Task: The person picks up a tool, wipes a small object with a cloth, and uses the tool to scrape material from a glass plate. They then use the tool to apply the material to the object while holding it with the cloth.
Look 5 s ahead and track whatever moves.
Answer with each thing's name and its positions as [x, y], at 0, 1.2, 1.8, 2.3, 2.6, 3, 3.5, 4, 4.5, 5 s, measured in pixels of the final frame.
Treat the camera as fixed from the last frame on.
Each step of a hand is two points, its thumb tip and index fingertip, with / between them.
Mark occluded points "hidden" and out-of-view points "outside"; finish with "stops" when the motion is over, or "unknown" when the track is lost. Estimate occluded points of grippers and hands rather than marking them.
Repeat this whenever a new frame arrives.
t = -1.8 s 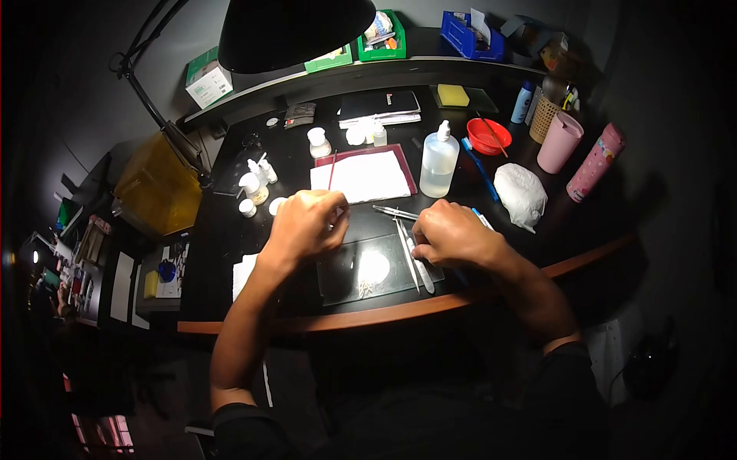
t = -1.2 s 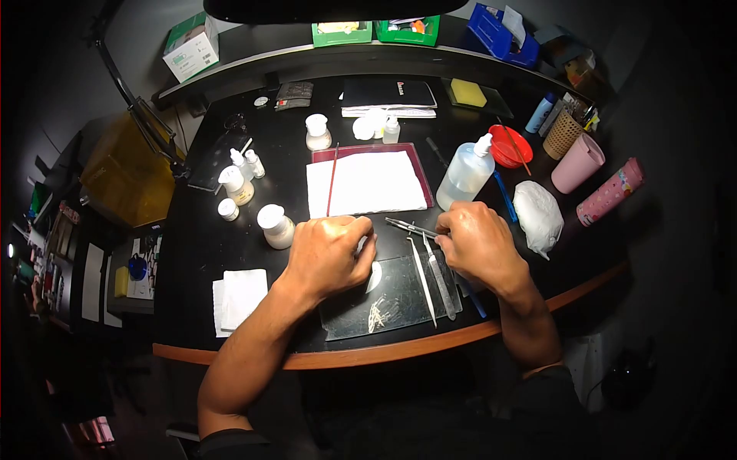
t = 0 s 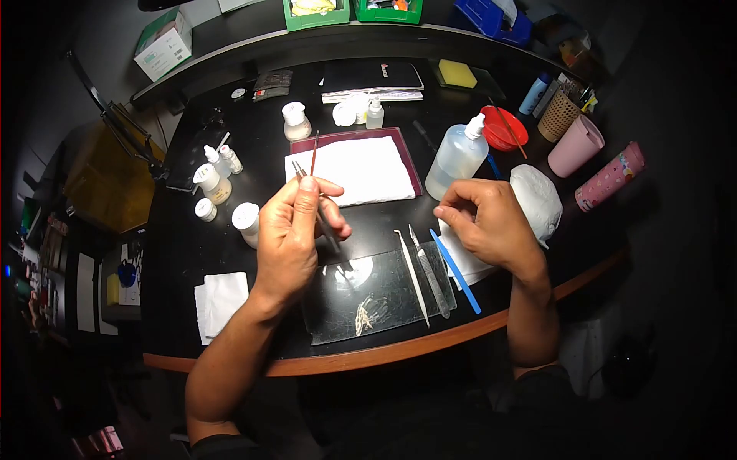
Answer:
metal locking tweezers: [316, 210] [442, 178] [531, 129] [526, 132] [529, 136] [531, 128] [541, 126] [533, 128] stops
white tissue cloth: [463, 259] [463, 259] [463, 259] [463, 259] [463, 259] [463, 259] [463, 259] [463, 259] [463, 259] [478, 255]
left hand: [312, 180]/[343, 195] [330, 205]/[355, 183] [311, 202]/[322, 205] [157, 168]/[191, 179] [100, 187]/[139, 178] [153, 247]/[167, 249] [245, 328]/[230, 311] [244, 328]/[225, 308] [365, 308]/[369, 302] [467, 231]/[464, 219]
right hand: [441, 213]/[447, 212] [470, 199]/[457, 196] [539, 127]/[541, 130] [533, 129]/[536, 131] [534, 127]/[535, 131] [542, 125]/[543, 127] [550, 123]/[550, 127] [542, 126]/[542, 128] [549, 123]/[547, 127] [544, 119]/[542, 123]

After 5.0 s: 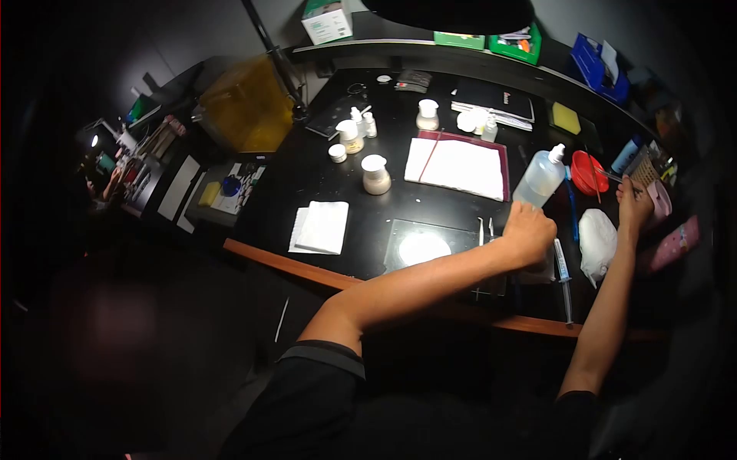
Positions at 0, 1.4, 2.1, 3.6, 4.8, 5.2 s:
metal locking tweezers: [615, 178] [611, 176] [624, 176] [516, 189] [518, 184] [621, 168]
white tissue cloth: [537, 269] [465, 237] [249, 357] [467, 185] stops
left hand: [534, 243]/[535, 234] [453, 214]/[453, 211] [243, 352]/[242, 354] [440, 149]/[468, 156] [459, 170]/[459, 162] [456, 171]/[455, 165]
right hand: [624, 175]/[623, 179] [622, 174]/[621, 177] [637, 176]/[634, 180] [541, 188]/[534, 188] [543, 191]/[537, 188] [633, 171]/[631, 177]

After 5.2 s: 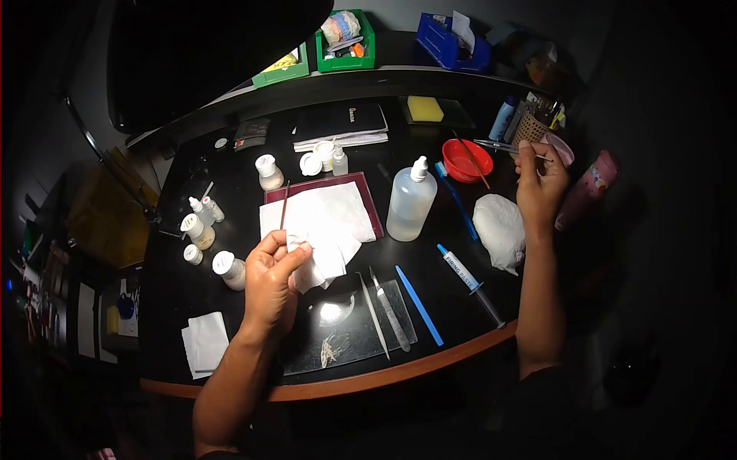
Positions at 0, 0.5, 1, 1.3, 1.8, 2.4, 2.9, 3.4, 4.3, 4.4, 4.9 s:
metal locking tweezers: [504, 147] [490, 164] [524, 146] [420, 219] [384, 243] [384, 249] [378, 245] [391, 233] [376, 237] [377, 237] [393, 222]
white tissue cloth: [322, 253] [318, 253] [331, 257] [338, 263] [346, 279] [344, 281] [339, 269] stops
left hand: [304, 244]/[302, 236] [305, 246]/[303, 235] [312, 248]/[315, 236] [324, 257]/[333, 243] [339, 274]/[344, 254] [333, 262]/[340, 255] [321, 253]/[327, 242] [313, 247]/[321, 236] [320, 251]/[327, 241] stops
right hand: [520, 145]/[519, 152] [498, 155]/[499, 161] [551, 144]/[542, 148] [468, 202]/[455, 205] [412, 231]/[406, 232] [402, 240]/[399, 239] [412, 235]/[406, 237] [429, 223]/[420, 225] [412, 234]/[404, 230] [411, 234]/[403, 230] [430, 226]/[422, 221]

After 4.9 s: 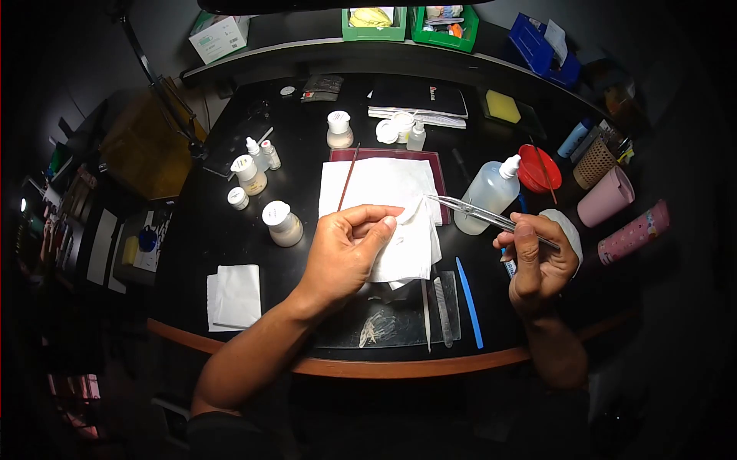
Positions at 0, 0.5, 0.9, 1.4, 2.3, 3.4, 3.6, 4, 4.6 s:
metal locking tweezers: [484, 214] [477, 221] [464, 235] [454, 245] [594, 173] [596, 170] [584, 184] [470, 234] [459, 244]
white tissue cloth: [407, 246] [405, 245] [392, 245] [401, 240] [398, 234] [403, 242] [407, 246] [410, 257] [401, 260]
left hand: [395, 223]/[405, 217] [391, 230]/[404, 216] [382, 219]/[396, 219] [396, 233]/[399, 200] [392, 229]/[406, 221] [404, 236]/[406, 230] [410, 242]/[411, 234] [417, 255]/[420, 245] [412, 249]/[412, 248]
right hand: [521, 228]/[512, 220] [502, 223]/[495, 219] [498, 240]/[487, 234] [473, 258]/[478, 248] [611, 174]/[604, 178] [622, 176]/[613, 176] [624, 193]/[610, 187] [507, 226]/[493, 228] [487, 244]/[480, 242]

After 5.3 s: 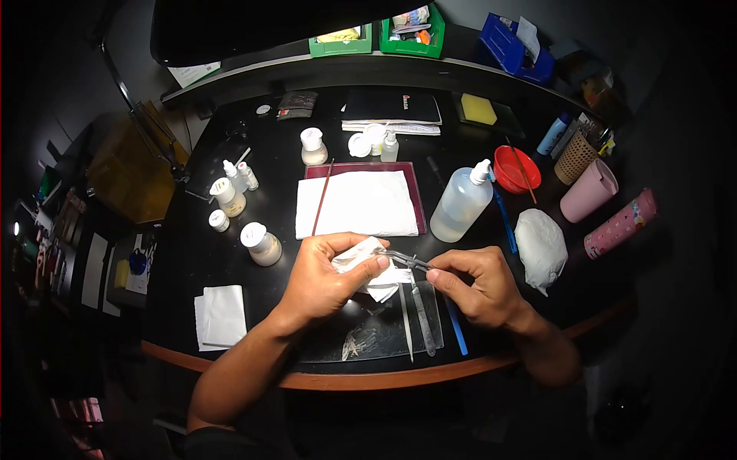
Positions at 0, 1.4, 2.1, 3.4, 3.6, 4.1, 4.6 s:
white tissue cloth: [374, 270] [370, 260] [376, 275] [386, 286] stops
left hand: [388, 260]/[386, 250] [374, 248]/[360, 241] [385, 262]/[381, 249] [396, 276]/[391, 265] stops
right hand: [433, 275]/[429, 274] [432, 269]/[427, 262] [427, 281]/[421, 276] [420, 271]/[439, 283] [423, 269]/[436, 283] [422, 270]/[436, 290] [419, 275]/[432, 294]

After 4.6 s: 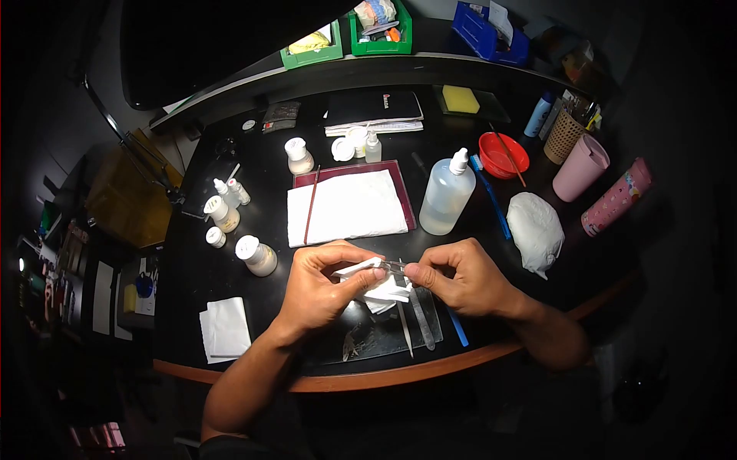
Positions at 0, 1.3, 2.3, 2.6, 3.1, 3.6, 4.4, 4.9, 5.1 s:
right hand: [407, 270]/[423, 288] [412, 275]/[425, 299] [414, 273]/[431, 294] [414, 269]/[432, 294] [418, 270]/[431, 292] [418, 272]/[431, 291] [419, 274]/[435, 295] [411, 273]/[446, 295] [414, 268]/[440, 295]

